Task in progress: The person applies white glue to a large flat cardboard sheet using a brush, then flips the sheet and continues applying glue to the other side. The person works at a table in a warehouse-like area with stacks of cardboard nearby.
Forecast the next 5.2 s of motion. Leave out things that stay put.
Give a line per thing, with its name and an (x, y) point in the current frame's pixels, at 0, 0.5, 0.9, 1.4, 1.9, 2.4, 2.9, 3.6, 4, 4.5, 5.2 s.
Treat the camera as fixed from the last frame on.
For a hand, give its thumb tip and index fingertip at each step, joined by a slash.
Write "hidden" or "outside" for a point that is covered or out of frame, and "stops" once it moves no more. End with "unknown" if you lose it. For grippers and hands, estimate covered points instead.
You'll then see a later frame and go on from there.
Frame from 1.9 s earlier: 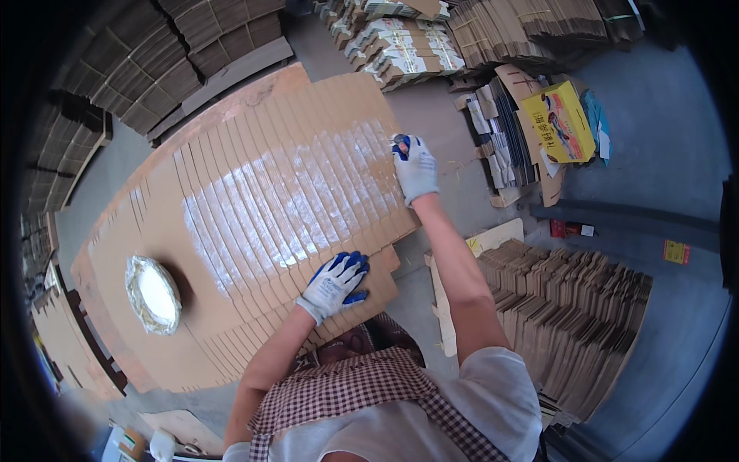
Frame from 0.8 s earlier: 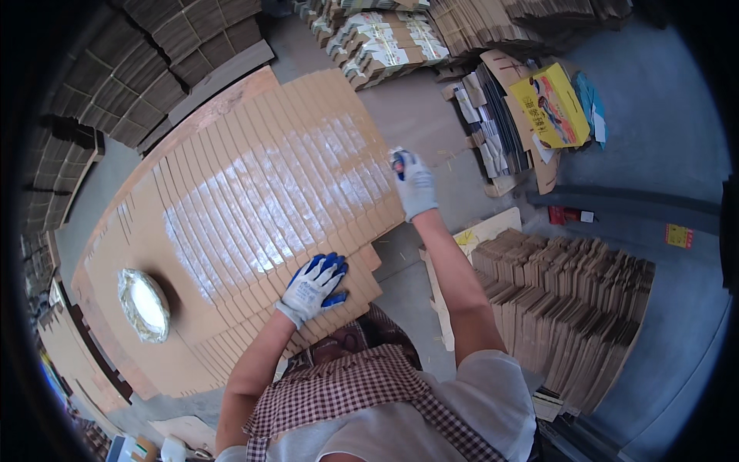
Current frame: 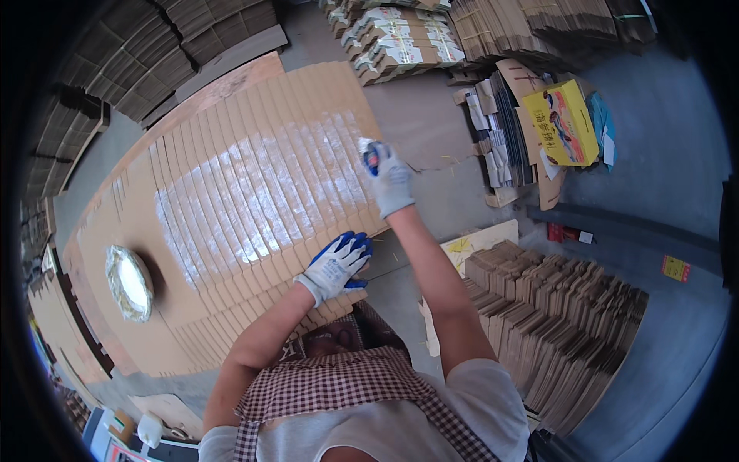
glue brush: (369, 154) (375, 180) (378, 200) (388, 194) (409, 174) (254, 264) (275, 254) (239, 274) (259, 263) (305, 243) (316, 213)
left hand: (365, 285)/(368, 254) (364, 283)/(367, 253) (363, 283)/(366, 254) (364, 283)/(368, 253) (367, 283)/(369, 253) (295, 319)/(286, 294) (294, 315)/(286, 288) (294, 315)/(294, 289) (294, 316)/(288, 290) stops
right hand: (364, 165)/(374, 147) (361, 188)/(380, 171) (367, 205)/(387, 190) (380, 196)/(398, 185) (403, 178)/(412, 166) (257, 277)/(251, 255) (272, 268)/(272, 243) (241, 284)/(245, 266) (259, 273)/(264, 253) (298, 252)/(308, 235) (314, 222)/(323, 202)

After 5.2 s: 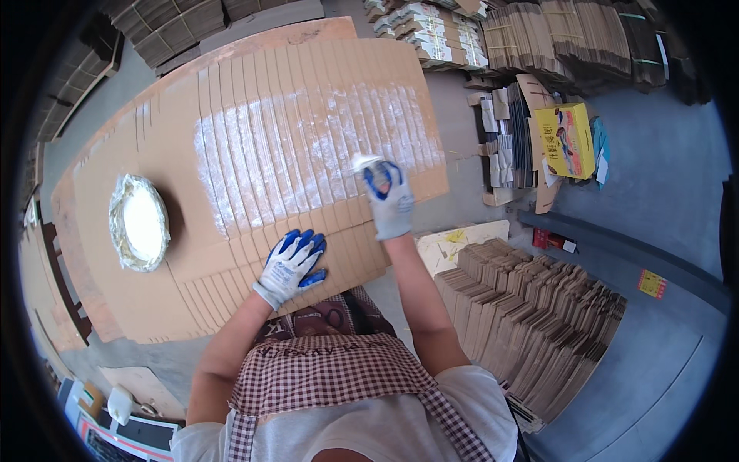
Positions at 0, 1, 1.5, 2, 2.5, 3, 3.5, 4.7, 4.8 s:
glue brush: (373, 171) (338, 152) (354, 118) (406, 133) (399, 195) (410, 193) (396, 164) (427, 119) (426, 113)
left hand: (324, 275)/(325, 242) (324, 275)/(322, 244) (325, 274)/(321, 244) (345, 279)/(340, 250) (378, 267)/(378, 238) (375, 268)/(376, 239) (401, 268)/(406, 241) (405, 254)/(408, 226) (404, 253)/(407, 225)
right hand: (368, 180)/(383, 162) (335, 159)/(347, 139) (345, 123)/(358, 108) (413, 132)/(410, 125) (396, 205)/(409, 189) (402, 201)/(417, 186) (387, 172)/(402, 152) (417, 124)/(430, 114) (417, 116)/(432, 106)

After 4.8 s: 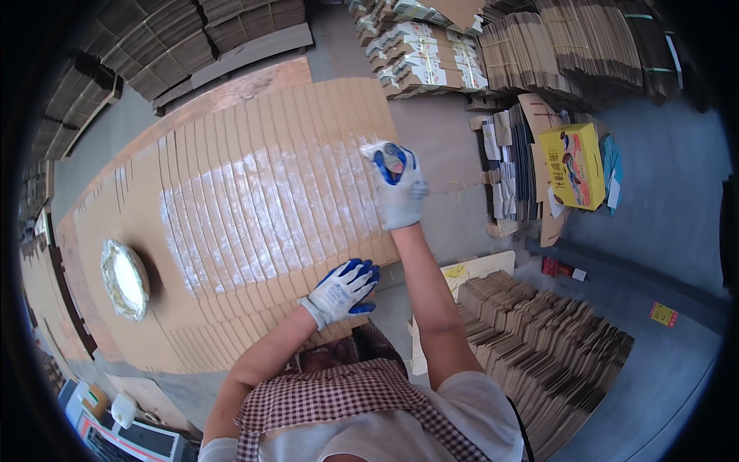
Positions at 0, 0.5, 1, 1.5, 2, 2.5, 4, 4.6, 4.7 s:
glue brush: (386, 156) (340, 132) (332, 127) (293, 136) (369, 124) (368, 123) (437, 171) (415, 182) (416, 183)
left hand: (373, 306)/(376, 277) (375, 306)/(379, 278) (377, 304)/(379, 279) (376, 305)/(378, 282) (376, 304)/(380, 277) (375, 305)/(378, 279) (372, 308)/(376, 279) (436, 259)/(447, 239) (436, 258)/(446, 240)
right hand: (374, 161)/(392, 147) (336, 133)/(352, 127) (322, 128)/(336, 122) (287, 137)/(302, 128) (355, 126)/(377, 117) (365, 119)/(380, 113) (429, 175)/(443, 161) (415, 192)/(422, 175) (415, 193)/(423, 176)

